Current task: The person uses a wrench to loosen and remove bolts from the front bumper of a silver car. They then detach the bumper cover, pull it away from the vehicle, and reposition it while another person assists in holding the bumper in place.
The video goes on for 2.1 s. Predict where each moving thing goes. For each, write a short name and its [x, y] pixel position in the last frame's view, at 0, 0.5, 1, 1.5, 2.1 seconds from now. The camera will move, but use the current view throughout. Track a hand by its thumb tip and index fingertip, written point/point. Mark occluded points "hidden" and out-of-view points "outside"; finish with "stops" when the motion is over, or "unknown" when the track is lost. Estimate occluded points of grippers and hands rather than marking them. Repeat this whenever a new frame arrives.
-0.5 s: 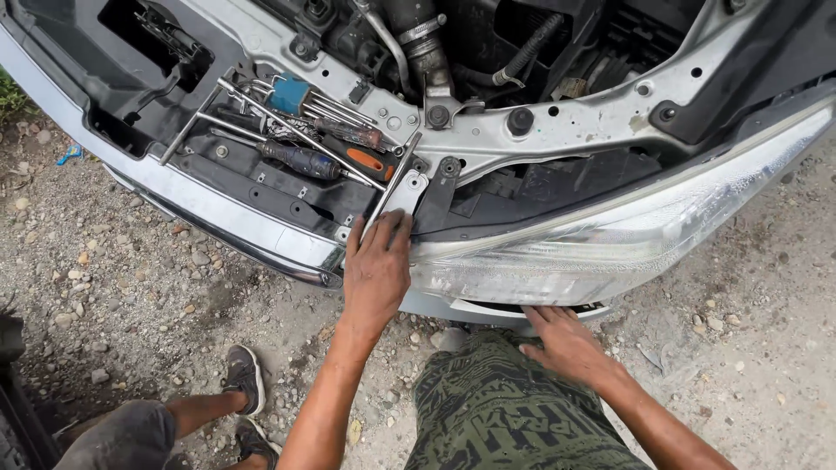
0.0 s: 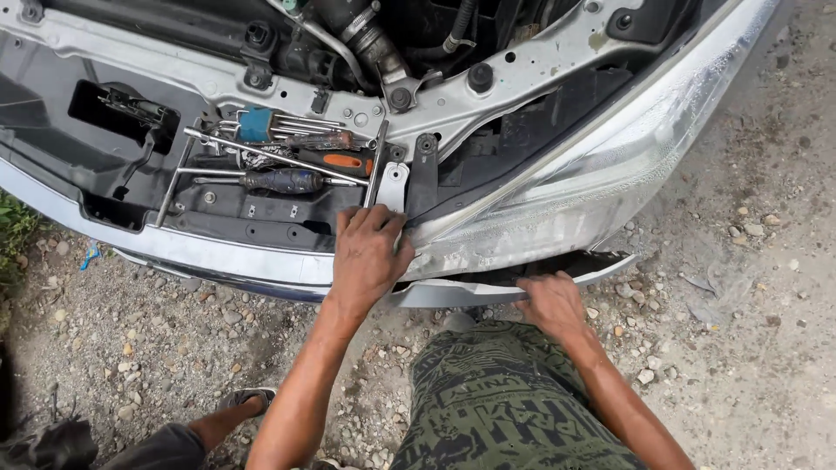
silver front bumper cover: [415, 296] [443, 290] [448, 277] [484, 274] [484, 274]
left hand: [405, 241]/[405, 219] [543, 190]/[481, 125] [545, 188]/[486, 133] [560, 183]/[505, 148] [562, 199]/[509, 162]
right hand: [515, 307]/[517, 288] [487, 301]/[510, 281] [504, 262]/[520, 252] [587, 242]/[555, 220] [594, 265]/[561, 245]

